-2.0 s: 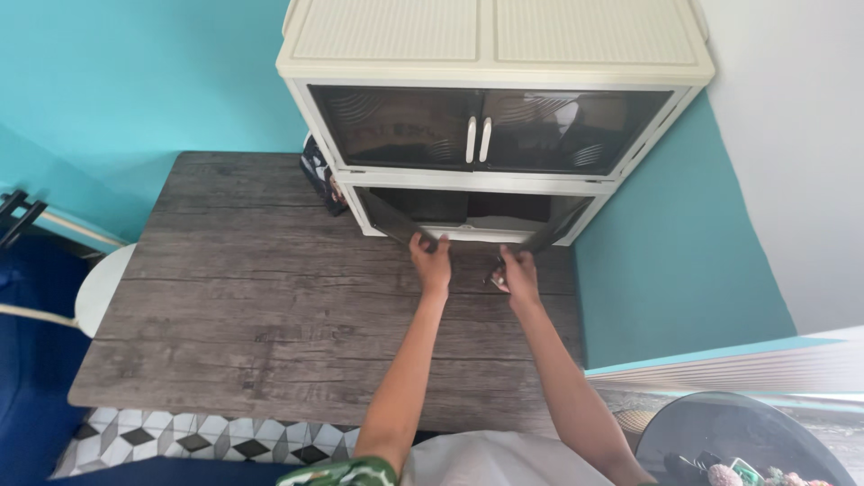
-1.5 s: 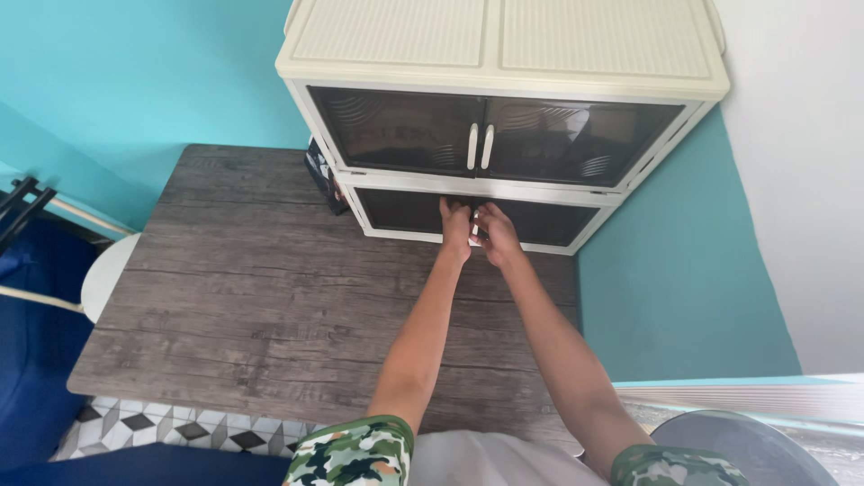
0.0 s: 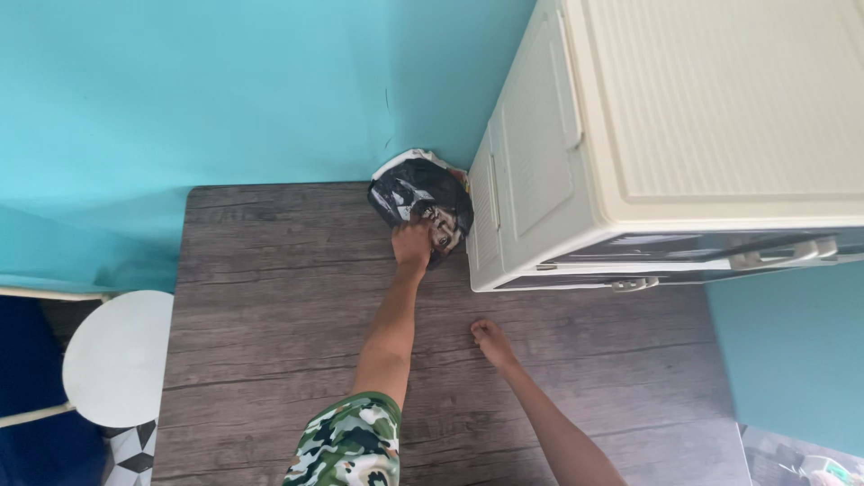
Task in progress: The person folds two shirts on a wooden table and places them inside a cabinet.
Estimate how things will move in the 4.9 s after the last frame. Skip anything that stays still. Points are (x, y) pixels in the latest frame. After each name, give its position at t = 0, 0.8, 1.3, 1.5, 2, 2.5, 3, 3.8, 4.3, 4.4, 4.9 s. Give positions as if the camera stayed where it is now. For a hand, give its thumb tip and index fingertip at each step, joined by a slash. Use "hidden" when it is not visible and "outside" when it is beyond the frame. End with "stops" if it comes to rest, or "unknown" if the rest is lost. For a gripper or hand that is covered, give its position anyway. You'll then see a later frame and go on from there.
black Peaky Blinders T-shirt: (423, 203) (441, 422) outside outside outside outside outside outside (521, 395) (529, 405) outside
left hand: (427, 226)/(428, 225) (427, 316)/(430, 311) (502, 387)/(497, 380) (636, 477)/(609, 415) (588, 382)/(567, 378) (507, 357)/(502, 349) (464, 353)/(458, 326) (490, 273)/(478, 239) (476, 411)/(469, 377) (465, 408)/(462, 371) (494, 391)/(490, 368)
right hand: (473, 325)/(473, 327) (471, 352)/(466, 338) (625, 380)/(629, 373) (605, 374)/(601, 370) (608, 408)/(614, 376) (642, 405)/(652, 369) (705, 381)/(693, 368) (716, 365)/(696, 350) (581, 378)/(596, 370) (598, 373)/(602, 363) (757, 416)/(740, 397)

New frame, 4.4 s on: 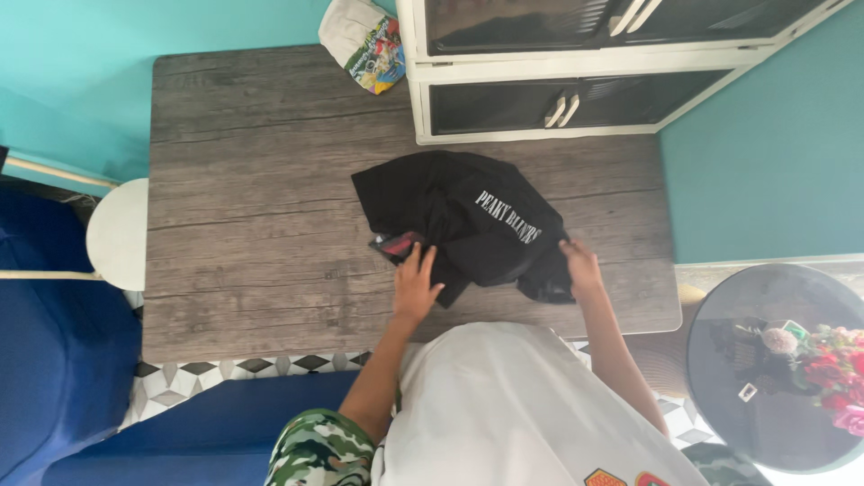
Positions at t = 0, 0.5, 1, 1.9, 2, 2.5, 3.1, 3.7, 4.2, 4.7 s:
black Peaky Blinders T-shirt: (468, 223) (549, 223) (578, 234) (488, 256) (486, 257) (469, 268) (470, 274) (477, 239) (480, 249) (500, 254)
left hand: (440, 284)/(432, 249) (453, 244)/(448, 226) (473, 232)/(475, 216) (417, 311)/(404, 295) (415, 280)/(405, 269) (406, 294)/(388, 275) (366, 244)/(360, 239) (383, 185)/(360, 165) (411, 282)/(377, 256) (441, 279)/(403, 252)
right hand: (561, 239)/(567, 234) (677, 209)/(664, 198) (734, 169)/(713, 159) (626, 272)/(633, 270) (628, 253)/(640, 240) (572, 267)/(577, 269) (546, 221)/(552, 216) (633, 169)/(643, 162) (565, 260)/(583, 237) (593, 239)/(610, 216)

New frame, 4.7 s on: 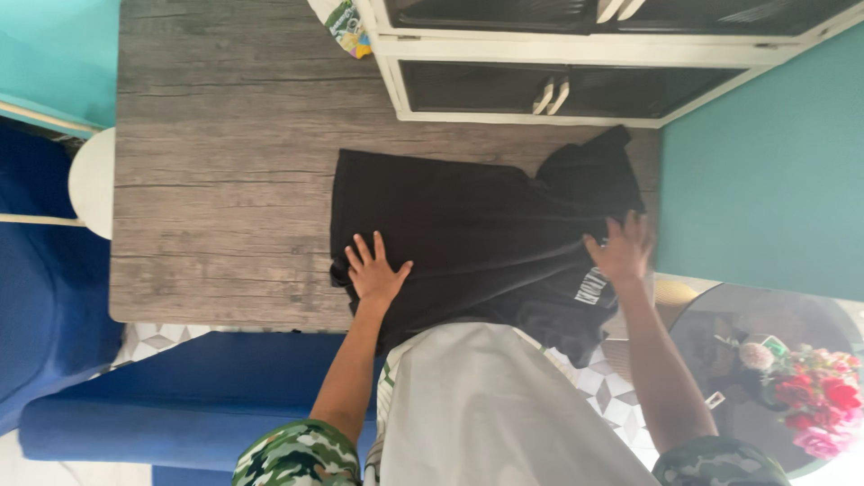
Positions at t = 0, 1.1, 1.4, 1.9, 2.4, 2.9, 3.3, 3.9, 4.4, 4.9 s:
black Peaky Blinders T-shirt: (479, 243) (480, 238) (485, 224) (485, 224) (486, 232) (488, 228) (487, 226) (480, 212) (480, 242) (481, 233)
left hand: (411, 265)/(374, 231) (399, 182)/(373, 149) (398, 173)/(366, 145) (417, 301)/(385, 274) (366, 309)/(350, 303) (365, 305)/(355, 295) (380, 313)/(356, 299) (314, 269)/(323, 259) (321, 344)/(306, 334) (384, 320)/(379, 283)
right hand: (585, 238)/(610, 214) (569, 159)/(599, 147) (582, 159)/(601, 141) (572, 248)/(600, 217) (590, 303)/(608, 294) (603, 301)/(614, 310) (577, 306)/(603, 305) (599, 274)/(608, 259) (614, 354)/(632, 347) (528, 311)/(539, 280)

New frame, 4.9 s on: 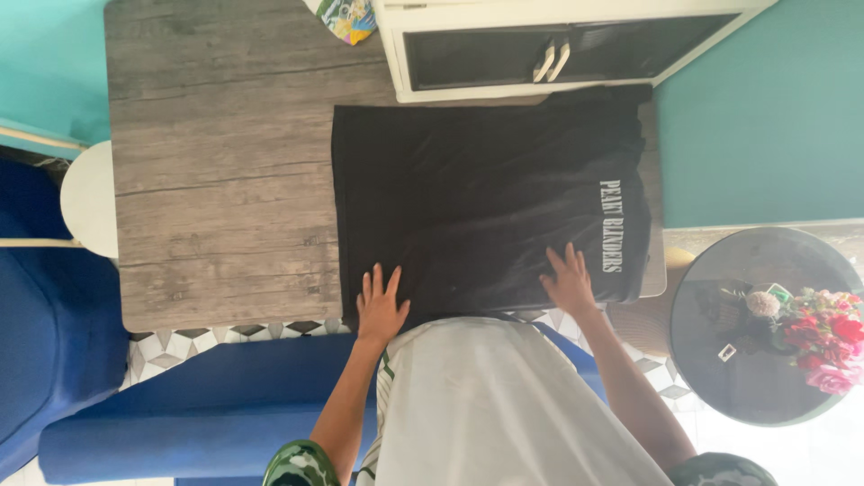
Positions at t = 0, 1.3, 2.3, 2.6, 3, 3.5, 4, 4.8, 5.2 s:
black Peaky Blinders T-shirt: (489, 209) (492, 224) (485, 217) (488, 212) (466, 223) (495, 214) (491, 215) (488, 214) (488, 198)
left hand: (405, 304)/(396, 269) (405, 228)/(392, 216) (355, 160)/(347, 150) (473, 159)/(472, 152) (561, 199)/(569, 180) (376, 170)/(376, 151) (351, 158)/(348, 151) (347, 162)/(346, 155) (341, 155)/(336, 149)
right hand: (544, 280)/(551, 247) (603, 182)/(620, 163) (605, 108)/(615, 98) (597, 110)/(606, 94) (573, 147)/(579, 137) (612, 127)/(634, 102) (643, 107)/(644, 98) (586, 137)/(602, 116) (612, 120)/(613, 107)

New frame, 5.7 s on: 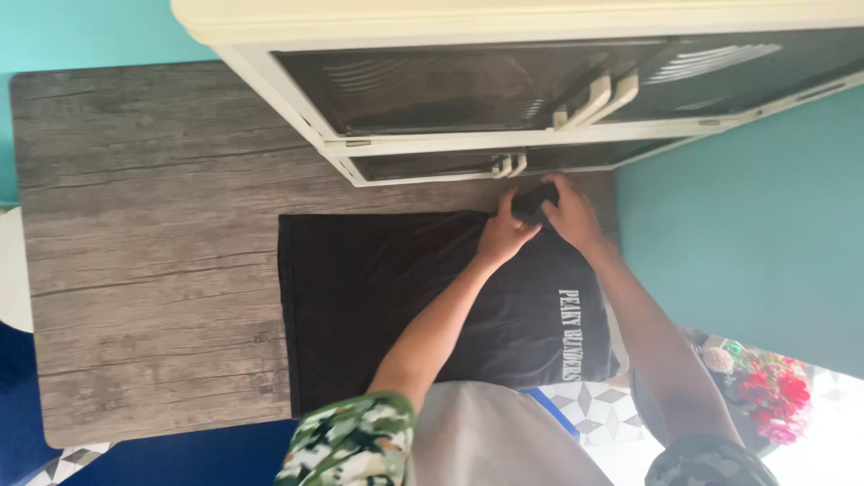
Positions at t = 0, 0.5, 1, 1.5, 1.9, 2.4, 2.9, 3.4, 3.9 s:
left hand: (535, 227)/(512, 196) (502, 207)/(492, 187) (311, 239)/(305, 217) (294, 209)/(285, 202) (291, 221)/(284, 213) (385, 264)/(382, 247) (328, 278)/(305, 252) (349, 288)/(321, 263) (413, 270)/(393, 234)
right hand: (547, 201)/(548, 176) (570, 194)/(582, 183) (567, 191)/(581, 168) (583, 165)/(598, 156) (556, 191)/(567, 169) (497, 237)/(502, 231) (528, 229)/(553, 209) (540, 225)/(562, 202) (477, 249)/(487, 219)

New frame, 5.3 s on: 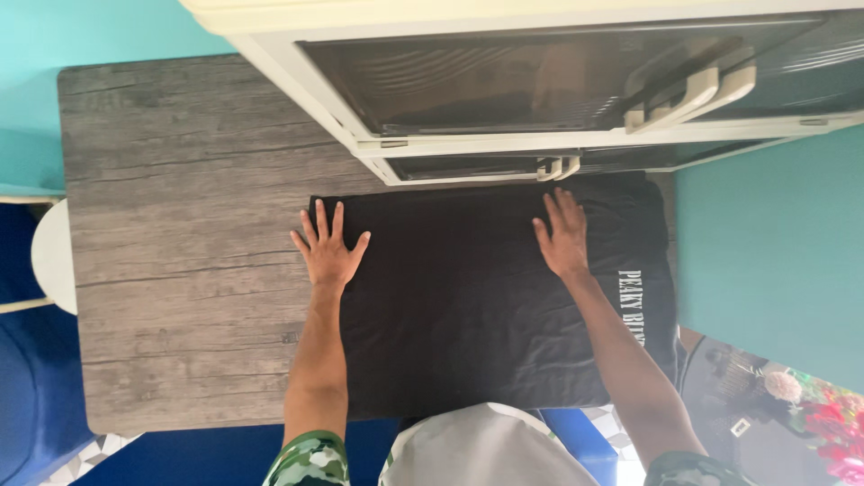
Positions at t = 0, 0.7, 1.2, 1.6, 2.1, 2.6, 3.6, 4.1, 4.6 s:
black Peaky Blinders T-shirt: (497, 297) (495, 301) (495, 298) (500, 292) (490, 292) (510, 299) (503, 304) (503, 328) (510, 324)
left hand: (368, 235)/(338, 203) (502, 262)/(498, 244) (626, 262)/(638, 219) (631, 232)/(627, 207) (627, 234)/(618, 210) (376, 231)/(372, 216) (336, 211)/(330, 200) (326, 275)/(324, 264) (348, 327)/(348, 318)
right hand: (538, 219)/(550, 193) (641, 199)/(656, 199) (669, 199)/(669, 182) (633, 253)/(654, 229) (649, 235)/(670, 223) (647, 200)/(669, 188) (691, 201)/(685, 194) (718, 282)/(712, 276) (677, 350)/(659, 334)

